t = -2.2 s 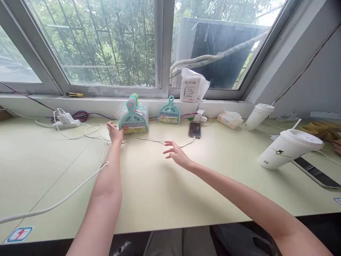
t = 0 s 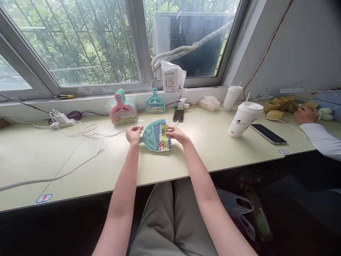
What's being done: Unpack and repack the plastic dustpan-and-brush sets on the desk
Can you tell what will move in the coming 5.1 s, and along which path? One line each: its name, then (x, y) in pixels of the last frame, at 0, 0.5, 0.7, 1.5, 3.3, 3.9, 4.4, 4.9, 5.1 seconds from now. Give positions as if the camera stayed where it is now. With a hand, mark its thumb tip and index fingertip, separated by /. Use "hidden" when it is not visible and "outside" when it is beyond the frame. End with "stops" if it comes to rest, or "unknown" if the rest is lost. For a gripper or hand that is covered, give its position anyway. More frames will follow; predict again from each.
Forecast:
teal plastic dustpan: (155, 136) (165, 124) (159, 128) (166, 137) (156, 140) (157, 141) (181, 149) (185, 149) (185, 150)
small teal brush with blue bristles: (157, 136) (165, 125) (159, 129) (164, 137) (185, 138) (184, 139) (183, 147) (187, 147) (186, 149)
clear plastic bag: (147, 134) (119, 140) stops
colorful paper label card: (165, 137) (169, 129) (164, 131) (221, 131) (207, 122) stops
left hand: (143, 127)/(140, 128) (137, 123)/(131, 119) (151, 127)/(151, 125) (159, 126)/(162, 128) (140, 129)/(143, 131) (147, 132)/(148, 136) (167, 138)/(166, 143) (168, 142)/(170, 135) (168, 141)/(169, 136)
right hand: (164, 134)/(162, 129) (171, 127)/(173, 124) (166, 129)/(165, 129) (166, 126)/(165, 130) (217, 121)/(215, 120) (177, 134)/(182, 133) (176, 138)/(177, 137) (178, 141)/(179, 140) (177, 142)/(178, 141)

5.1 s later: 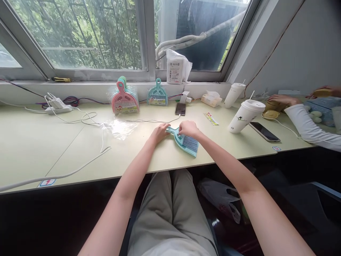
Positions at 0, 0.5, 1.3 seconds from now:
teal plastic dustpan: (186, 142) (187, 141) (169, 130)
small teal brush with blue bristles: (186, 141) (188, 140) (167, 131)
left hand: (170, 133)/(171, 128) (169, 132)/(173, 130) (161, 122)/(159, 119)
right hand: (180, 134)/(181, 133) (180, 134)/(181, 133) (164, 122)/(166, 123)

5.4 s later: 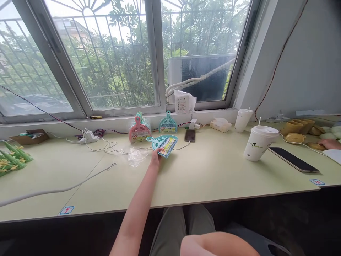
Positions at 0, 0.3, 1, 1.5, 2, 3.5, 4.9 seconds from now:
teal plastic dustpan: (165, 145) (166, 145) (171, 145) (173, 143) (178, 142) (178, 143) (175, 148)
small teal brush with blue bristles: (165, 145) (167, 145) (171, 145) (173, 143) (178, 142) (178, 143) (175, 148)
clear plastic bag: (137, 156) (137, 156) (137, 156) (137, 156) (137, 156) (133, 156) (150, 151)
colorful paper label card: (168, 146) (170, 147) (174, 150) (177, 148) (182, 145) (182, 147) (178, 150)

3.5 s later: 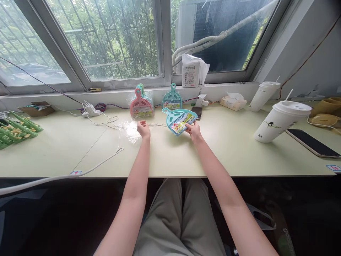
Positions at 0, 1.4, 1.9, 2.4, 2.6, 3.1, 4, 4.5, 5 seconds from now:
teal plastic dustpan: (181, 120) (176, 125) (171, 129) (176, 125) (177, 121) (178, 124) (168, 130) (174, 117) (178, 114)
small teal brush with blue bristles: (181, 120) (176, 125) (171, 129) (176, 125) (177, 121) (178, 124) (169, 130) (175, 117) (179, 115)
clear plastic bag: (132, 130) (149, 127) (153, 124) (155, 111) (154, 108) (159, 122) (162, 125) (173, 111) (177, 109)
colorful paper label card: (184, 124) (180, 127) (175, 130) (178, 127) (180, 124) (182, 127) (171, 133) (177, 124) (181, 122)
left hand: (146, 126)/(145, 121) (154, 129)/(155, 124) (155, 129)/(160, 121) (163, 125)/(168, 117) (158, 117)/(139, 112) (154, 123)/(150, 119) (169, 123)/(171, 114) (165, 117)/(168, 117) (169, 119)/(172, 118)
right hand: (185, 124)/(189, 119) (182, 126)/(184, 122) (178, 129)/(180, 124) (180, 128)/(182, 123) (181, 124)/(184, 121) (184, 127)/(185, 122) (173, 131)/(175, 126) (178, 124)/(181, 123) (181, 122)/(184, 121)

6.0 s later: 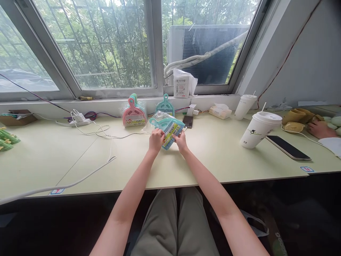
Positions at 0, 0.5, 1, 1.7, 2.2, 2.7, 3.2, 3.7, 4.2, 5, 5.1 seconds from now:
teal plastic dustpan: (168, 129) (169, 131) (172, 128) (176, 124) (174, 123) (175, 122) (178, 125) (174, 122) (172, 122) (170, 123) (174, 123)
small teal brush with blue bristles: (169, 129) (169, 131) (172, 128) (176, 124) (175, 123) (175, 123) (178, 125) (174, 123) (173, 122) (171, 124) (174, 123)
clear plastic bag: (165, 124) (165, 125) (169, 124) (173, 119) (172, 119) (173, 120) (177, 122) (173, 121) (172, 120) (170, 123) (174, 123)
colorful paper label card: (171, 134) (171, 135) (174, 132) (178, 129) (176, 129) (177, 128) (179, 131) (175, 128) stops
left hand: (165, 135)/(165, 136) (162, 134)/(164, 130) (165, 135)/(170, 131) (168, 134)/(172, 129) (171, 128)/(157, 118) (170, 130)/(167, 126) (172, 132)/(169, 127) (166, 129)/(165, 123) (164, 126)/(169, 124) (152, 124)/(165, 123) (160, 125)/(166, 124)
right hand: (172, 134)/(176, 130) (171, 134)/(175, 130) (174, 132)/(178, 129) (178, 130)/(182, 128) (179, 128)/(179, 126) (179, 128)/(181, 127) (189, 125)/(188, 127) (179, 128)/(179, 125) stops

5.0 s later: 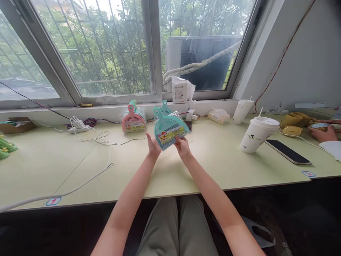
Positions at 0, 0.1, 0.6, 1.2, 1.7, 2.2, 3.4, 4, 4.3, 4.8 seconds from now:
teal plastic dustpan: (170, 129) (173, 129) (173, 129) (175, 129) (175, 129) (160, 128) (175, 130) (175, 130) (174, 130) (164, 121)
small teal brush with blue bristles: (170, 130) (173, 129) (173, 129) (175, 130) (175, 130) (160, 129) (175, 131) (175, 131) (174, 130) (164, 123)
clear plastic bag: (170, 129) (173, 129) (173, 129) (175, 130) (175, 129) (160, 129) (175, 130) (175, 130) (174, 130) (164, 121)
colorful paper label card: (173, 135) (174, 134) (175, 136) (176, 135) (176, 136) (162, 133) (173, 136) (174, 137) (173, 138) (165, 129)
left hand: (152, 130)/(164, 129) (160, 131)/(166, 130) (167, 137)/(165, 132) (165, 134)/(165, 133) (170, 138)/(168, 134) (155, 137)/(153, 133) (163, 141)/(161, 131) (162, 136)/(165, 135) (161, 135)/(156, 129) (155, 130)/(155, 131)
right hand: (176, 135)/(177, 133) (178, 135)/(179, 132) (177, 136)/(178, 133) (177, 136)/(180, 133) (178, 137)/(180, 134) (185, 137)/(185, 131) (182, 140)/(186, 136) (182, 139)/(187, 137) (181, 138)/(188, 137) (175, 128)/(176, 125)

